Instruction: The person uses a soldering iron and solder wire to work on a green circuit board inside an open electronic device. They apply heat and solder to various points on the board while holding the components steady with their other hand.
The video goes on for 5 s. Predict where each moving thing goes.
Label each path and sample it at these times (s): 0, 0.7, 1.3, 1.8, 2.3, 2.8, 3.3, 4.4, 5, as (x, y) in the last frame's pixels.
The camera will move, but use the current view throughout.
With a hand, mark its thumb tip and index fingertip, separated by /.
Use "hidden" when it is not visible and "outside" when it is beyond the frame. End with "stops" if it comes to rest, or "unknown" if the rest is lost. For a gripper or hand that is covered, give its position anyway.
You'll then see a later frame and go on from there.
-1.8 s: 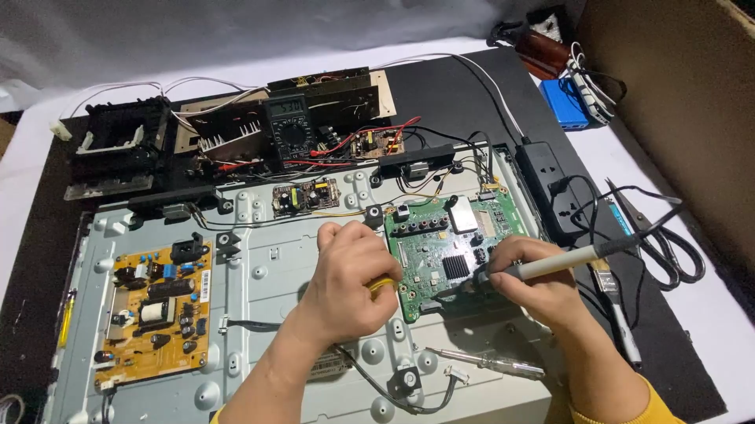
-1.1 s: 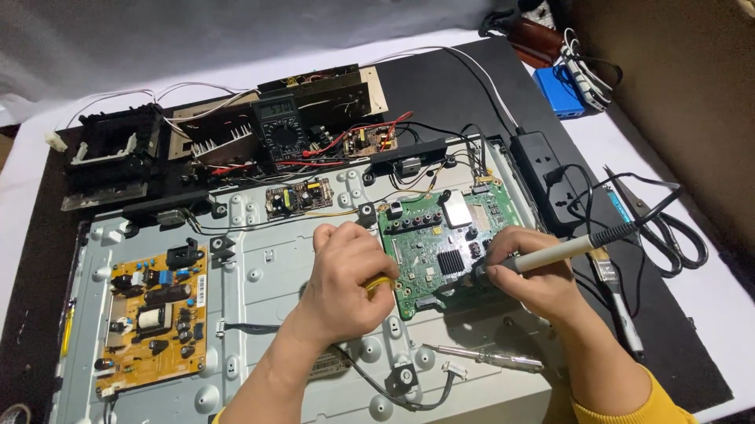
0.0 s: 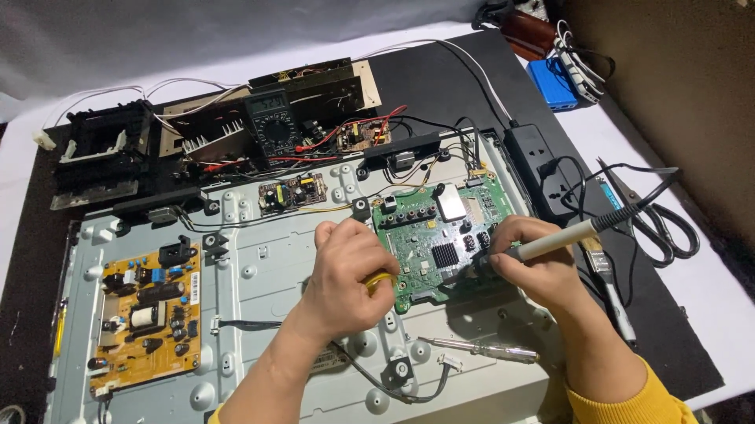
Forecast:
soldering iron: (543, 246) (586, 206) (567, 209) (619, 263) (554, 265) (553, 268) stops
yellow solder wire spool: (379, 281) (381, 268) (388, 281) (381, 306) (379, 294) stops
left hand: (381, 283)/(396, 281) (390, 260)/(395, 254) (408, 283)/(404, 275) (385, 298)/(382, 303) stops
right hand: (490, 256)/(493, 261) (576, 186)/(552, 193) (527, 200)/(537, 190) (550, 285)/(563, 275) (500, 273)/(513, 276) (498, 279)/(512, 278) (497, 286)/(508, 282) (498, 278)/(510, 279) (496, 277)/(507, 277)

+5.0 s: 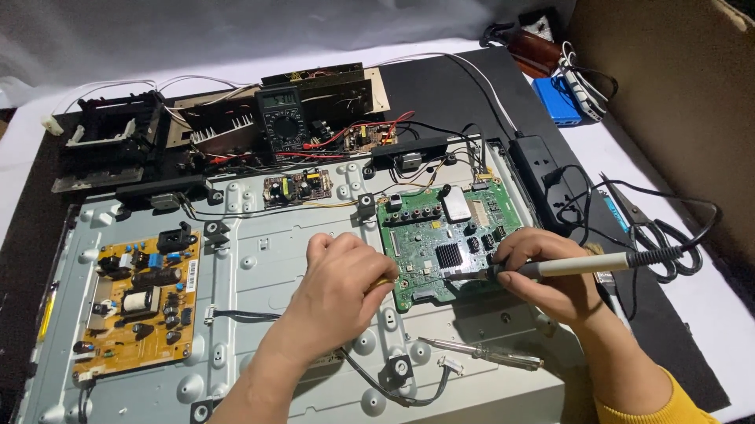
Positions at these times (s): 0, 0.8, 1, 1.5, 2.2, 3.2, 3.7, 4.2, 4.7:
soldering iron: (559, 267) (573, 268) (577, 265) (580, 267) (585, 268) (581, 267) (590, 267) stops
yellow solder wire spool: (382, 283) (386, 289) (393, 293) (394, 293) (403, 298) (403, 300) (408, 301) (413, 304) (416, 308)
left hand: (389, 282)/(386, 285) (397, 289)/(392, 292) (402, 295)/(400, 294) (404, 294)/(401, 292) (410, 297)/(410, 298) (413, 297)/(412, 298) (420, 301)/(417, 300) (424, 301)/(423, 301) (425, 301)/(424, 306)
right hand: (501, 272)/(512, 273) (514, 274)/(528, 278) (518, 271)/(532, 276) (521, 274)/(534, 277) (526, 274)/(541, 277) (523, 274)/(535, 276) (531, 271)/(546, 275) stops

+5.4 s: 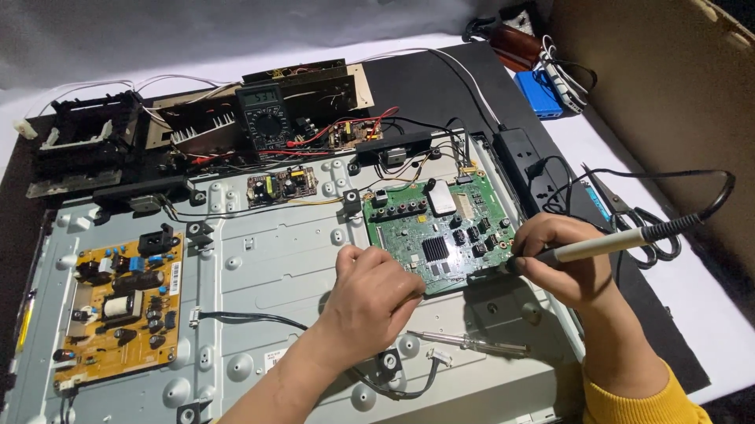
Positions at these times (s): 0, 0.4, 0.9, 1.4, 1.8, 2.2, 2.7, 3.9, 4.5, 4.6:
soldering iron: (572, 252) (571, 250) (568, 249) (568, 247) (566, 246) (564, 247) (564, 247) (581, 241) (599, 222) (593, 225)
yellow solder wire spool: (407, 299) (400, 290) (401, 290) (401, 283) (399, 285) (399, 286) (402, 282) (398, 283) (439, 276) (435, 274)
left hand: (415, 293)/(416, 296) (407, 285)/(407, 287) (408, 285)/(408, 287) (409, 279)/(408, 282) (405, 278)/(406, 284) (408, 281)/(407, 283) (414, 276)/(411, 279) (412, 276)/(410, 281) (449, 271)/(452, 268) (448, 274)/(453, 270)
right hand: (518, 258)/(532, 262) (514, 255)/(528, 257) (512, 254)/(526, 257) (513, 248)/(524, 252) (512, 249)/(524, 254) (509, 249)/(521, 252) (510, 248)/(521, 251) (525, 242)/(538, 249) (537, 233)/(546, 234) (533, 236)/(540, 237)

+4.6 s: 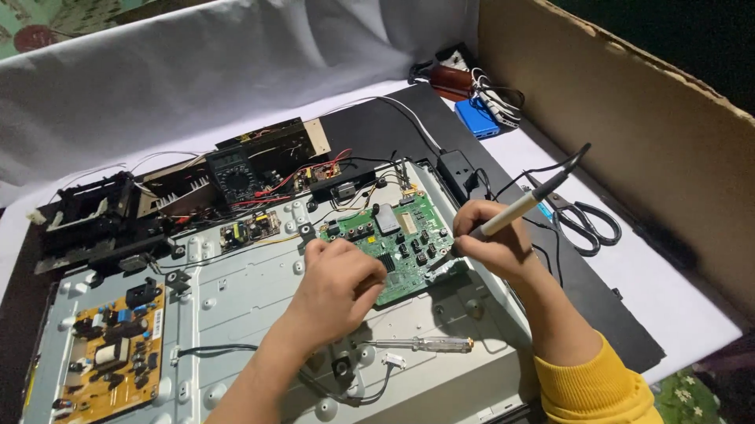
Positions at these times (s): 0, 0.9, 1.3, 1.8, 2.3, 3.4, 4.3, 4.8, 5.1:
soldering iron: (499, 221) (490, 231) (491, 231) (493, 232) (493, 232) (489, 233) (479, 244) stops
yellow solder wire spool: (368, 284) (363, 286) (363, 286) (365, 288) (364, 287) (357, 281) (357, 279) (357, 279) (349, 274)
left hand: (380, 282)/(383, 278) (375, 286)/(373, 288) (371, 283)/(372, 288) (376, 287)/(380, 281) (375, 286)/(378, 280) (367, 280)/(370, 274) (364, 276)/(364, 281) (363, 275)/(363, 281) (359, 271)/(361, 266)
right hand: (454, 239)/(459, 239) (450, 250)/(457, 249) (450, 249)/(457, 248) (450, 245)/(453, 248) (451, 247)/(455, 250) (447, 243)/(452, 245) (436, 249)/(445, 248) (434, 251)/(443, 249) (433, 240)/(439, 242)

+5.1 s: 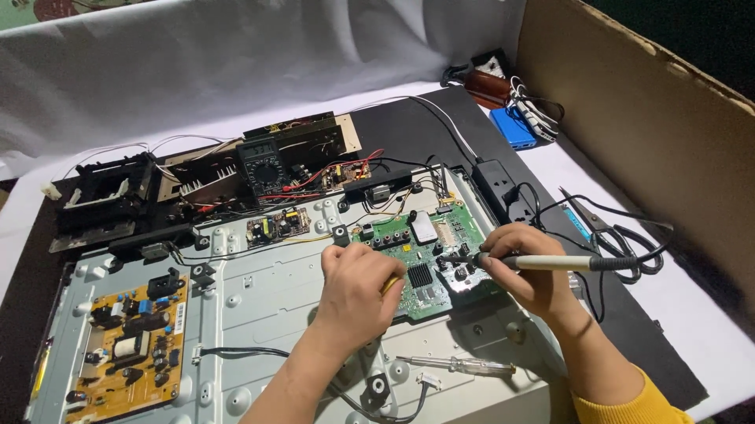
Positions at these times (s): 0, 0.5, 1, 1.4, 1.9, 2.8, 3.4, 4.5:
soldering iron: (531, 263) (516, 268) (516, 267) (517, 269) (525, 267) (542, 250) (552, 242) (551, 221)
yellow solder wire spool: (389, 284) (392, 289) (393, 289) (400, 292) (405, 295) (412, 304) (411, 302) (406, 297)
left hand: (400, 282)/(402, 277) (397, 282)/(404, 280) (398, 282)/(405, 279) (400, 285)/(409, 285) (405, 289)/(415, 289) (414, 293)/(420, 300) (414, 291)/(418, 298) (413, 294)/(420, 289)
right hand: (481, 256)/(487, 258) (469, 259)/(474, 262) (467, 262)/(472, 261) (466, 264)/(471, 262) (473, 263)/(478, 264) (495, 254)/(496, 241) (501, 249)/(518, 215) (520, 216)/(529, 194)

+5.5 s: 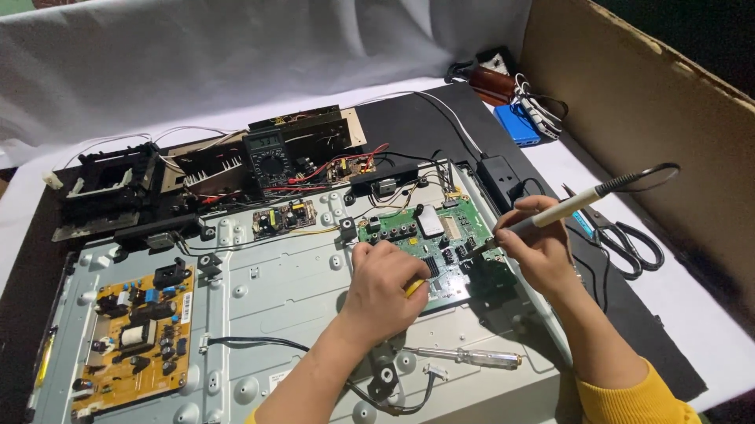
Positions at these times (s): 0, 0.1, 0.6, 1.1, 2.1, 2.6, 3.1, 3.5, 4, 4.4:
soldering iron: (545, 217) (543, 218) (541, 220) (541, 219) (548, 223) (546, 227) (555, 226) (551, 229) (554, 230) (548, 228)
left hand: (422, 285)/(428, 278) (424, 284)/(429, 278) (424, 284)/(428, 276) (425, 283)/(428, 277) (429, 293)/(434, 288) (430, 293)/(435, 289) (428, 290)/(432, 287) (438, 293)/(439, 290) stops
right hand: (497, 230)/(515, 202) (494, 232)/(511, 203) (493, 234)/(506, 205) (492, 234)/(503, 207) (497, 244)/(506, 223) (495, 245)/(504, 228) (503, 243)/(512, 227) (501, 247)/(509, 233) stops

